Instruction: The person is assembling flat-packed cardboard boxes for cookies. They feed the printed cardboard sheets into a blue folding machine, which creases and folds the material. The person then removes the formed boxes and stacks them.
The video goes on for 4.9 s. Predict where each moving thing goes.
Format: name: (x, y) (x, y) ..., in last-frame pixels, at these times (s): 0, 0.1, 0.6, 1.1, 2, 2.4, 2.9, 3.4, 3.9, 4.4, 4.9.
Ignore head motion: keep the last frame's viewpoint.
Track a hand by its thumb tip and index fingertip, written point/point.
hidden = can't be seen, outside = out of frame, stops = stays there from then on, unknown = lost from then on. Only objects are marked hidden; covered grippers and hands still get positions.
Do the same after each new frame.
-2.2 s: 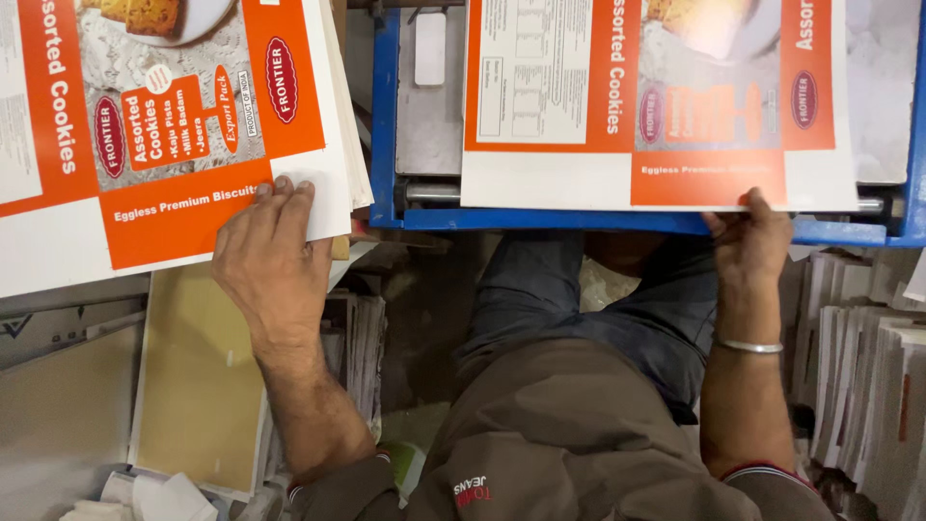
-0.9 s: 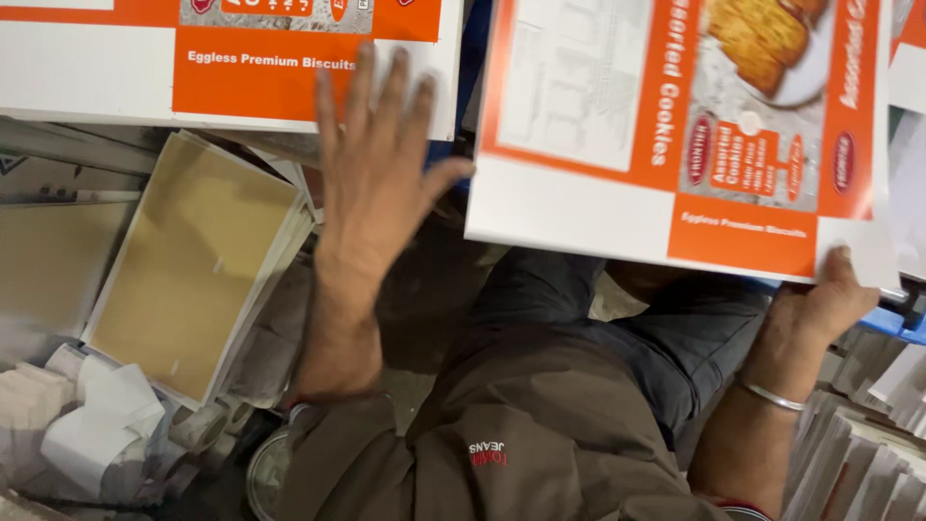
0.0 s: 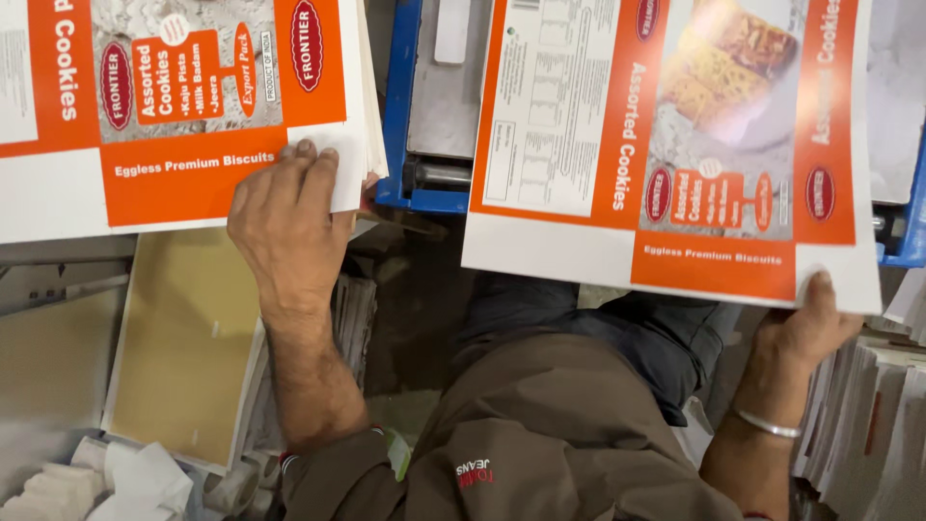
orange and white printed cookie box sheet: (668, 130) (685, 116) (736, 34) (736, 34) (736, 34) hidden hidden hidden hidden hidden hidden
orange and white printed cookie box sheet: (166, 101) (166, 101) (149, 70) (142, 76) (578, 109) (657, 119) (669, 111) (662, 53) (662, 53) (662, 53) hidden
orange and white printed cookie box sheet: hidden hidden hidden hidden (153, 110) (153, 110) (167, 92) (149, 85) (139, 85) (421, 113) (669, 102)
left hand: (349, 180)/(328, 151) (351, 181)/(327, 154) (351, 193)/(313, 150) (272, 180)/(269, 132) (407, 222)/(356, 152) (336, 178)/(308, 129) (324, 171)/(303, 147) (325, 193)/(300, 139) (290, 168)/(275, 116) (490, 241)/(471, 180) (344, 173)/(317, 124)
right hand: (822, 275)/(840, 245) (831, 252)/(846, 223) (759, 200)/(744, 187) (694, 221)/(678, 208) (770, 193)/(791, 158) (811, 256)/(838, 227) (815, 240)/(840, 208) (728, 203)/(714, 190) (646, 206)/(628, 187) (678, 183)/(681, 147) (815, 230)/(842, 198)

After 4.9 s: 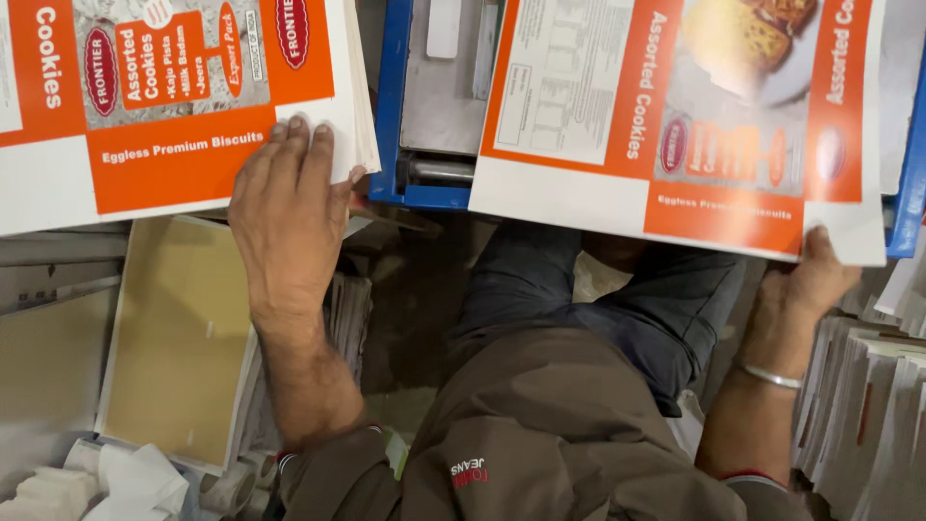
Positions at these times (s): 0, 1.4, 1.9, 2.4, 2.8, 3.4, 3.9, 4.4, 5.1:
orange and white printed cookie box sheet: (677, 109) (698, 58) (698, 58) (698, 58) hidden hidden hidden hidden hidden
orange and white printed cookie box sheet: (159, 98) (140, 94) (336, 125) (597, 103) (653, 121) (671, 110) (683, 69) (683, 69) hidden
orange and white printed cookie box sheet: hidden hidden (160, 97) (160, 97) (160, 97) (164, 98) (145, 95) (337, 128) (652, 93)
left hand: (348, 179)/(321, 130) (280, 200)/(280, 138) (566, 258)/(570, 194) (383, 187)/(324, 119) (340, 169)/(316, 120) (340, 165)/(318, 141) (282, 173)/(267, 133) (535, 226)/(540, 174) (356, 163)/(314, 96)
right hand: (816, 232)/(842, 200) (706, 215)/(689, 203) (586, 220)/(561, 191) (784, 197)/(805, 164) (805, 266)/(823, 239) (825, 240)/(845, 209) (716, 214)/(699, 201) (601, 229)/(583, 185) (806, 210)/(833, 176)

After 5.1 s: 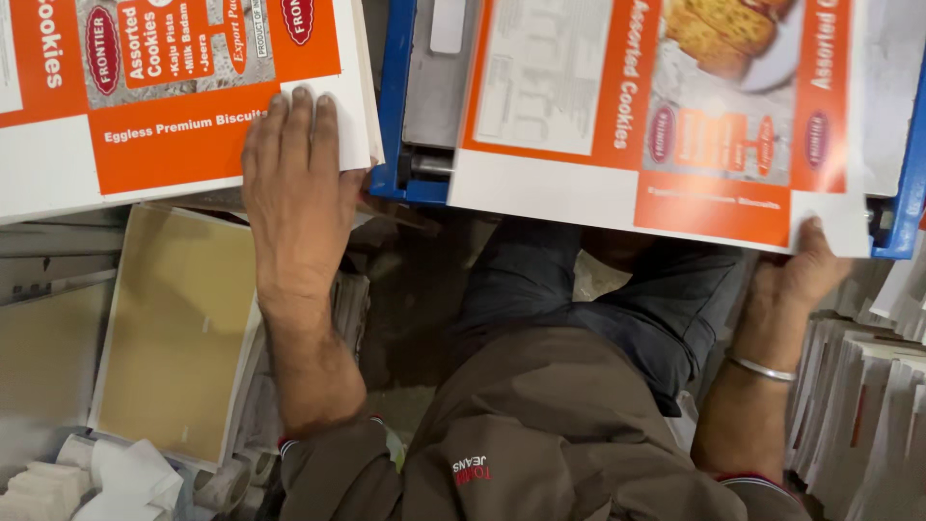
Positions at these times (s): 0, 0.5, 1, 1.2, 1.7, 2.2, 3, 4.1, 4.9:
orange and white printed cookie box sheet: (658, 101) (656, 148) (673, 116) (673, 102) (656, 59) (656, 59) hidden hidden hidden
orange and white printed cookie box sheet: (166, 90) (166, 90) (166, 90) (162, 87) (139, 84) (141, 89) (653, 101) (662, 90) (742, 37)
orange and white printed cookie box sheet: hidden hidden hidden hidden (317, 128) (317, 128) (317, 128) (167, 93) (359, 106)
left hand: (362, 165)/(322, 98) (347, 163)/(324, 127) (345, 161)/(323, 130) (345, 168)/(326, 128) (244, 165)/(237, 115) (283, 154)/(274, 89) (370, 165)/(327, 100) (350, 168)/(328, 130) (555, 226)/(562, 177)
right hand: (808, 219)/(836, 186) (796, 300)/(820, 270) (826, 250)/(847, 217) (814, 213)/(818, 189) (704, 220)/(687, 207) (661, 206)/(641, 186) (795, 221)/(822, 192) (727, 209)/(716, 201) (601, 232)/(590, 190)

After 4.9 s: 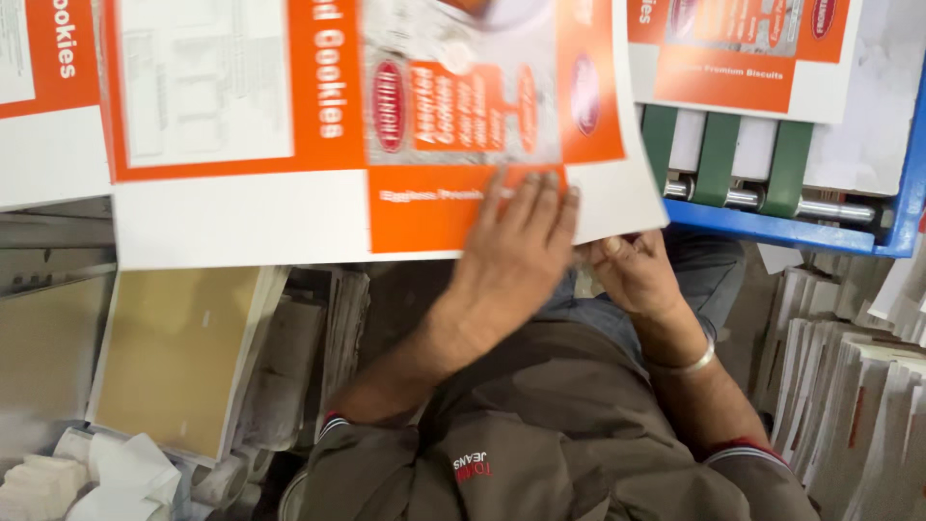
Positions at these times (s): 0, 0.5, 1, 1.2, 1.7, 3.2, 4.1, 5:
orange and white printed cookie box sheet: (369, 109) (429, 114) (688, 109) (681, 134) (677, 106) (767, 26) hidden hidden
orange and white printed cookie box sheet: (51, 94) (51, 94) (51, 94) (51, 94) (177, 85) (406, 124) (657, 145) (663, 85)
orange and white printed cookie box sheet: hidden hidden hidden hidden hidden (76, 79) (76, 79) (176, 93)
left hand: (565, 229)/(573, 180) (561, 294)/(558, 215) (362, 152)/(336, 91) (348, 167)/(337, 114) (356, 165)/(339, 131) (477, 239)/(450, 166) (326, 169)/(313, 138) (340, 185)/(322, 140)
right hand: (611, 235)/(600, 192) (668, 196)/(671, 160) (833, 233)/(862, 201) (826, 277)/(847, 247) (838, 217)/(853, 191) (695, 187)/(684, 169) (833, 299)/(839, 283) (805, 192)/(835, 173)

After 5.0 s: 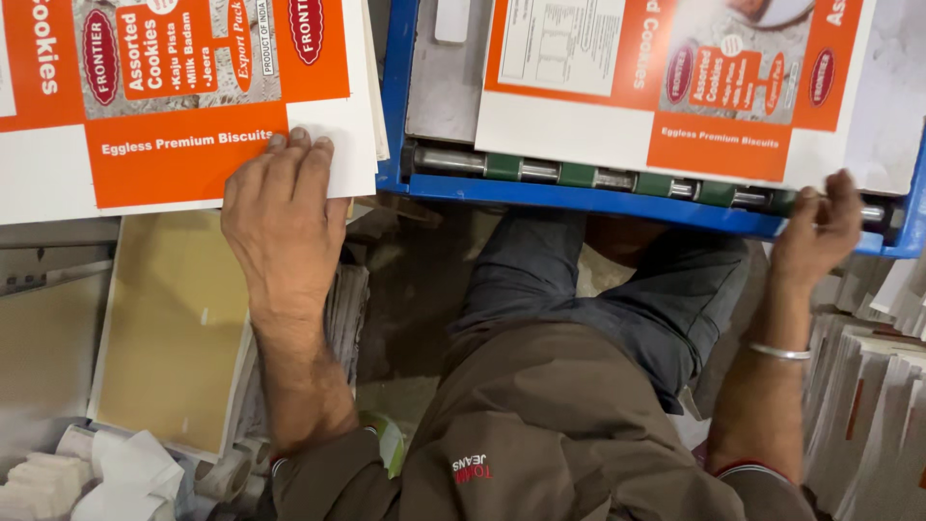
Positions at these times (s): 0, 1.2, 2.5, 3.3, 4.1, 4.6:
orange and white printed cookie box sheet: (171, 98) (654, 90) (673, 80) (703, 35) hidden hidden
orange and white printed cookie box sheet: hidden (168, 81) (168, 86) (268, 94) (684, 101) (680, 125)
left hand: (341, 188)/(322, 143) (386, 163)/(360, 105) (381, 171)/(357, 131) (457, 174)/(461, 127) (353, 158)/(335, 98) (341, 163)/(328, 123)
right hand: (813, 189)/(844, 169) (816, 198)/(848, 166) (747, 200)/(733, 193) (620, 214)/(595, 178) (838, 223)/(865, 190) (823, 274)/(854, 243)

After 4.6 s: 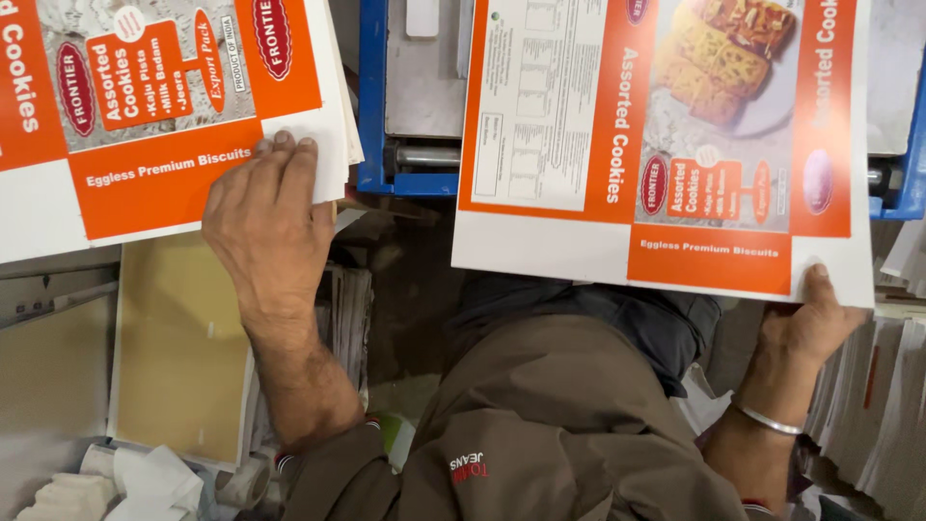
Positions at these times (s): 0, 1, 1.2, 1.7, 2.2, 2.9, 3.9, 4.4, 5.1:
orange and white printed cookie box sheet: (663, 127) (644, 52) (644, 52) (644, 52) hidden hidden hidden hidden hidden
orange and white printed cookie box sheet: (152, 109) (129, 113) (94, 124) (413, 131) (655, 88) (662, 109) (646, 47) (646, 47) hidden
orange and white printed cookie box sheet: hidden hidden (307, 96) (307, 96) (307, 96) (160, 125) (137, 132) (497, 122) (663, 123)
left hand: (319, 185)/(303, 147) (256, 184)/(244, 133) (235, 147)/(222, 111) (502, 243)/(481, 171) (326, 169)/(301, 116) (346, 197)/(310, 143) (316, 175)/(300, 129) (486, 235)/(467, 175) (356, 176)/(333, 128)
right hand: (812, 269)/(842, 237) (682, 192)/(664, 181) (657, 193)/(637, 176) (658, 173)/(662, 134) (815, 201)/(841, 165) (817, 233)/(848, 198) (651, 200)/(632, 177) (708, 174)/(725, 138) (795, 261)/(819, 234)

